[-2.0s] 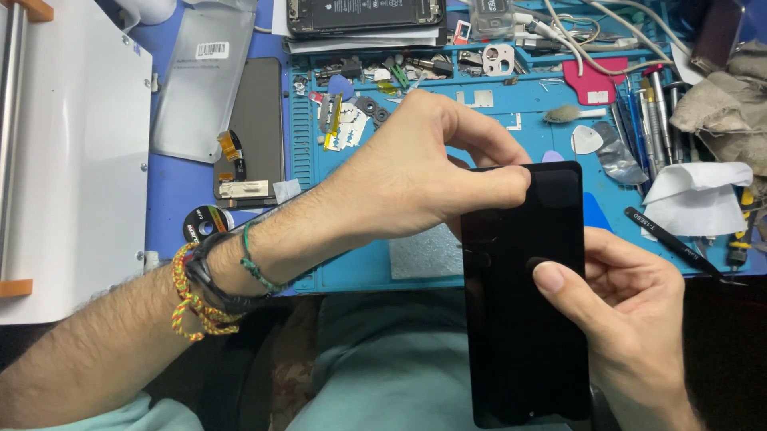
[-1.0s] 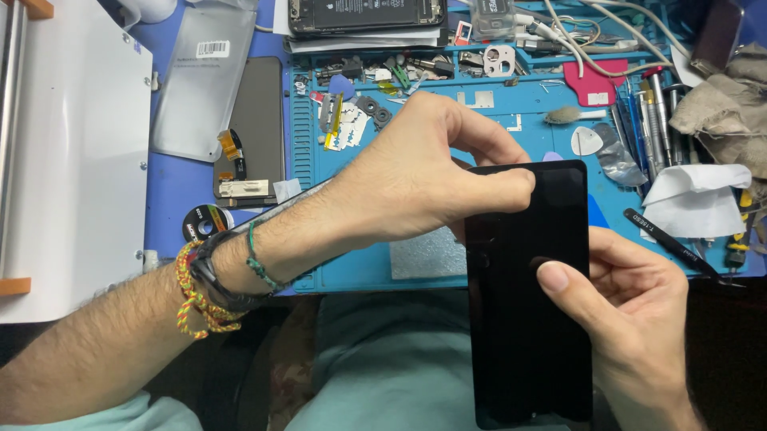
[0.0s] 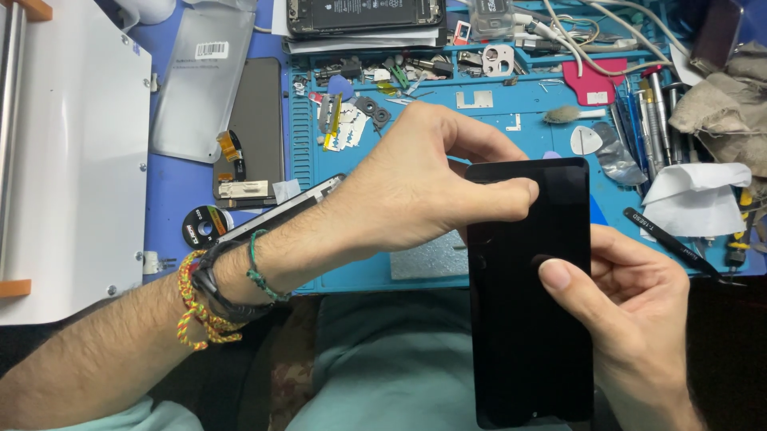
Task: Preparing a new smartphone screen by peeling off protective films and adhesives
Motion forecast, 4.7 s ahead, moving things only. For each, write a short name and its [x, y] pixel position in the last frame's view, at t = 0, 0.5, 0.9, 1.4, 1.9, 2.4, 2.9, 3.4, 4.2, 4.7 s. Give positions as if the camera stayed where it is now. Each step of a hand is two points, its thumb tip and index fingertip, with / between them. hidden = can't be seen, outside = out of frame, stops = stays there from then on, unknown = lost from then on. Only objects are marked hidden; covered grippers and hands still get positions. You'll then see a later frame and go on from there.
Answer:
left hand: [523, 192]/[534, 204] [531, 198]/[527, 212] [534, 192]/[530, 187] [531, 189]/[527, 214] [532, 193]/[523, 217] [527, 186]/[529, 204] [531, 199]/[531, 210] [558, 177]/[538, 209] [533, 175]/[530, 194] [555, 173]/[535, 198]

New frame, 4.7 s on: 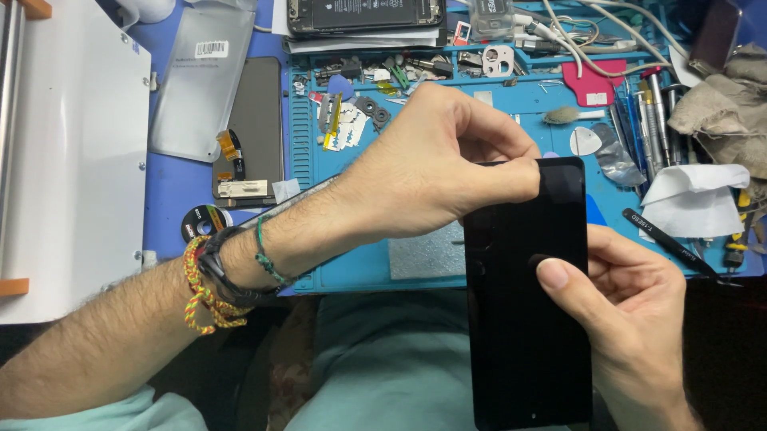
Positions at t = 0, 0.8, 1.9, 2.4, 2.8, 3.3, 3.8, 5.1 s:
left hand: [555, 173]/[534, 198] [533, 194]/[531, 199] [540, 173]/[529, 201] [539, 181]/[535, 194] [542, 192]/[527, 201] [534, 177]/[533, 196] [531, 200]/[531, 211] [518, 178]/[526, 187]
right hand: [545, 265]/[541, 243] [542, 266]/[540, 243] [542, 267]/[537, 240] [540, 266]/[535, 239] [540, 266]/[536, 238] [538, 267]/[535, 240] [539, 267]/[535, 239] [560, 204]/[557, 205]

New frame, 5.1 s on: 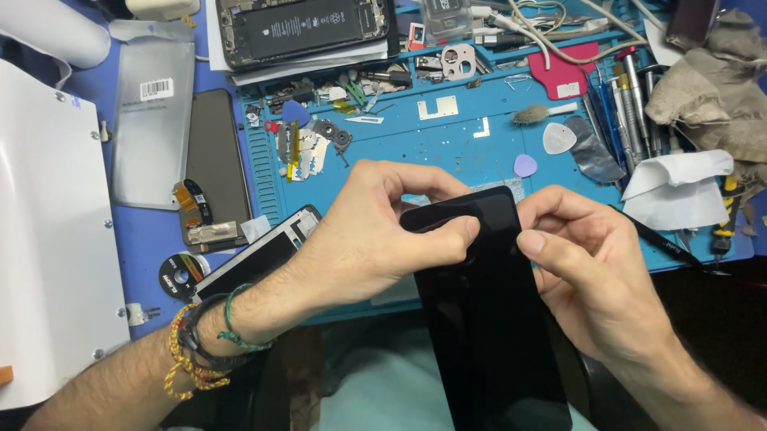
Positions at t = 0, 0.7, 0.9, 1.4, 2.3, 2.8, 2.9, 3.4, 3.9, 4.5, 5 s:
black smartphone screen: [488, 326] [488, 319] [489, 320] [496, 321] [501, 315] [499, 317] [494, 316] [493, 314] [499, 320] stops
left hand: [470, 224]/[481, 227] [477, 225]/[488, 221] [476, 225]/[488, 224] [477, 229]/[493, 226] [489, 230]/[473, 251] [481, 233]/[472, 247] [486, 236]/[451, 252] [485, 232]/[483, 250] [469, 211]/[484, 221] [461, 215]/[475, 226] [467, 215]/[480, 227]
right hand: [521, 236]/[519, 233] [526, 227]/[531, 229] [527, 228]/[531, 227] [527, 231]/[530, 225] [511, 257]/[515, 248] [511, 259]/[515, 250] [509, 262]/[512, 250] [508, 263]/[513, 250] [516, 266]/[522, 253] [510, 269]/[518, 259] [514, 274]/[524, 264]

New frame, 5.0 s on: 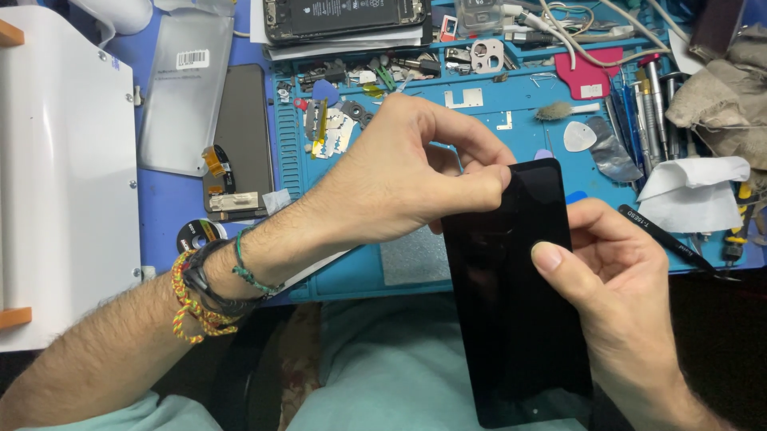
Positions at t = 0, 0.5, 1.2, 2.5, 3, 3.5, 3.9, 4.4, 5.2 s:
black smartphone screen: [519, 293] [520, 298] [520, 294] [504, 301] [513, 284] [513, 297] [503, 317] [506, 312] [521, 332]
left hand: [502, 179]/[513, 193] [514, 181]/[514, 195] [518, 190]/[515, 194] [520, 214]/[517, 213] [511, 202]/[521, 180] [510, 215]/[539, 162] [504, 232]/[517, 192] [508, 225]/[518, 198] [530, 250]/[537, 217]
right hand: [538, 248]/[547, 242] [540, 249]/[547, 241] [541, 248]/[549, 239] [532, 254]/[537, 250] [543, 241]/[548, 237] [544, 255]/[547, 251] [529, 271]/[535, 276] [534, 273]/[536, 277] [605, 209]/[574, 209]

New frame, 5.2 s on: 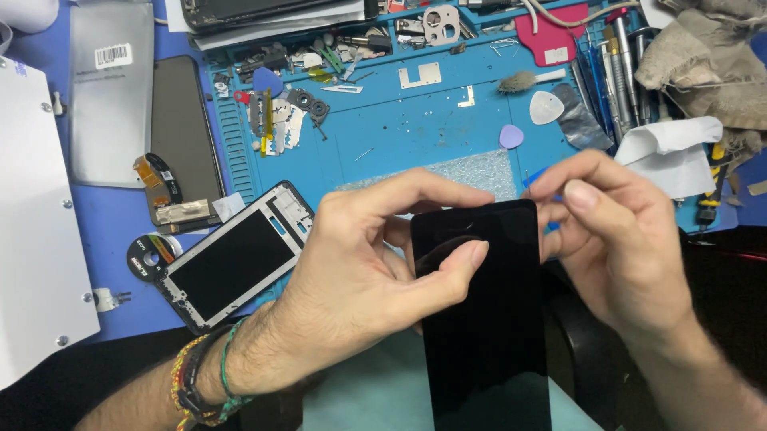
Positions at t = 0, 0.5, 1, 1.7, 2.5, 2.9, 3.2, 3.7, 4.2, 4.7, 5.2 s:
black smartphone screen: [483, 332] [483, 343] [477, 346] [468, 370] [452, 390] [467, 353] [468, 356] [469, 365] [472, 367] stops
thin clear film strip: hidden [504, 197] [497, 205] [477, 232] [380, 169] [386, 169] [386, 169] [386, 169] [386, 169] hidden hidden
left hand: [483, 250]/[489, 212] [478, 256]/[485, 218] [472, 262]/[481, 225] [458, 284]/[466, 245] [421, 288]/[442, 258] [434, 259]/[451, 235] [438, 263]/[453, 235] [451, 250]/[457, 264] [470, 254]/[470, 266] [489, 258]/[475, 274] [481, 264]/[485, 275]
right hand: [568, 191]/[538, 192] [526, 179]/[517, 190] [514, 190]/[514, 206] [496, 202]/[497, 225] [395, 162]/[393, 153] [502, 286]/[494, 282] [506, 271]/[507, 275] [507, 276]/[511, 275] [512, 277]/[509, 269] [517, 278]/[513, 268] [518, 275]/[522, 274]

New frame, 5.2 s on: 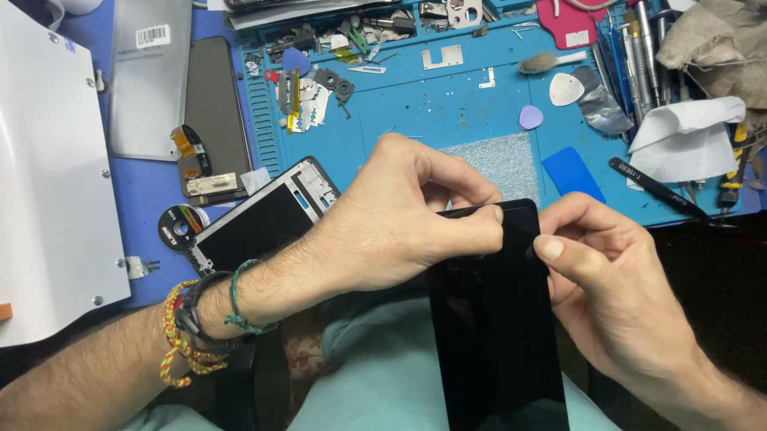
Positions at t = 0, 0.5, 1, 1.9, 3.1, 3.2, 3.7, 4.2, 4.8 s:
left hand: [504, 221]/[507, 234] [517, 215]/[512, 232] [515, 234]/[515, 240] [535, 217]/[510, 241] [519, 222]/[513, 237] [513, 224]/[511, 234] [516, 213]/[515, 224] [528, 222]/[520, 230] [536, 225]/[527, 234]
right hand: [539, 242]/[542, 242] [539, 245]/[538, 250] [540, 239]/[552, 254] [546, 239]/[559, 253] [541, 234]/[522, 225] [541, 231]/[530, 233] [547, 231]/[561, 256] [544, 237]/[555, 254] [556, 237]/[571, 260]

